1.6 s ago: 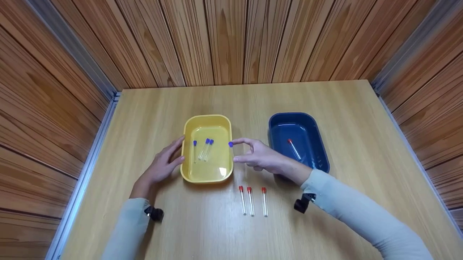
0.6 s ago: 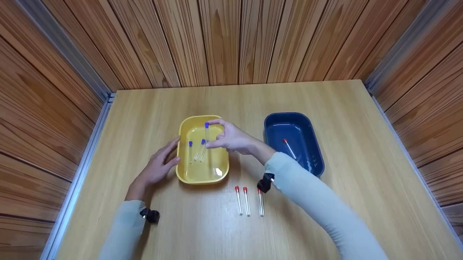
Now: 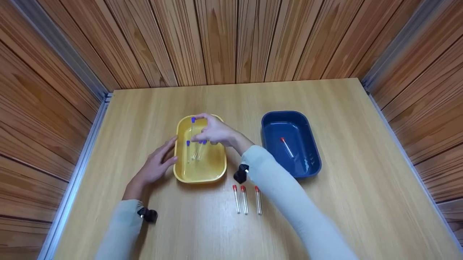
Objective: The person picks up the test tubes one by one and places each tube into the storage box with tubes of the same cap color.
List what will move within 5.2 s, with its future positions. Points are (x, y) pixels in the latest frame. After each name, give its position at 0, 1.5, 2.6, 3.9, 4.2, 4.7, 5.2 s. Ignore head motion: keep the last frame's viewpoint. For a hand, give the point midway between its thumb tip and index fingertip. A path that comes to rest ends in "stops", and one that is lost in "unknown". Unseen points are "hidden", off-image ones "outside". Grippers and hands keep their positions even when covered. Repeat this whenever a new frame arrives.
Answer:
blue-capped test tube: (192, 129) (192, 143) stops
right hand: (196, 129) (195, 144) (195, 146) (197, 145) (197, 143) (194, 143) (193, 146)

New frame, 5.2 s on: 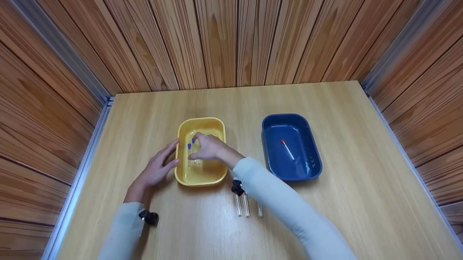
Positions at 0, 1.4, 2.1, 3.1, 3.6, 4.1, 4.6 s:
right hand: (194, 149) (206, 148) (219, 151) (232, 150) (241, 149) (254, 147) (269, 143)

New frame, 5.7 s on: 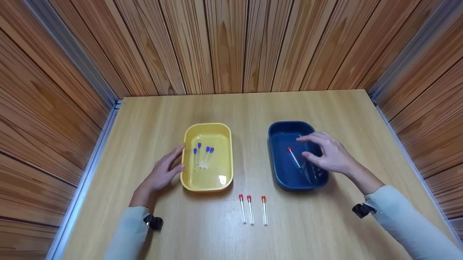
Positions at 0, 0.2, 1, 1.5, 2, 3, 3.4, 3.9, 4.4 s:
right hand: (303, 147) (308, 142) (324, 130) (327, 132) (325, 141) (324, 147) (323, 148) unknown

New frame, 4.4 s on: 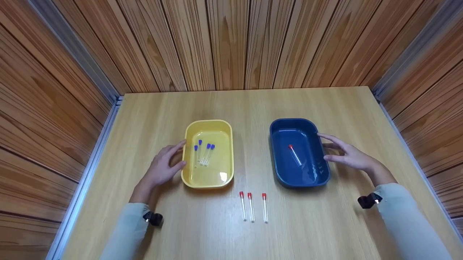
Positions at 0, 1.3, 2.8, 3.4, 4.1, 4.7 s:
left hand: (189, 151) (210, 161) (264, 202) (267, 212) stops

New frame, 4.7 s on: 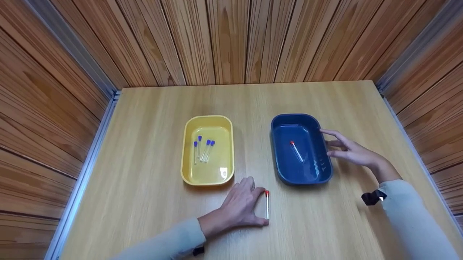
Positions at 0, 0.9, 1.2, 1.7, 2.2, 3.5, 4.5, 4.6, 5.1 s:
red-capped test tube: (268, 205) (267, 205) (266, 205) (269, 204) (270, 197) (281, 158) (302, 147) (304, 145) (307, 141)
left hand: (270, 207) (270, 206) (270, 206) (273, 205) (275, 197) (286, 157) (306, 146) (307, 144) (310, 139)

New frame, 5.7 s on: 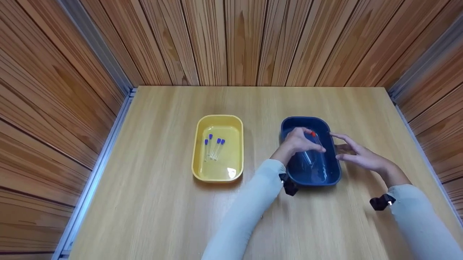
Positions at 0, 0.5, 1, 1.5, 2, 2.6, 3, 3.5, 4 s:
red-capped test tube: (318, 142) (316, 144) (313, 147) stops
left hand: (321, 140) (319, 144) (317, 147) (317, 149) (316, 150) (316, 150) (316, 144) (316, 138) (319, 136)

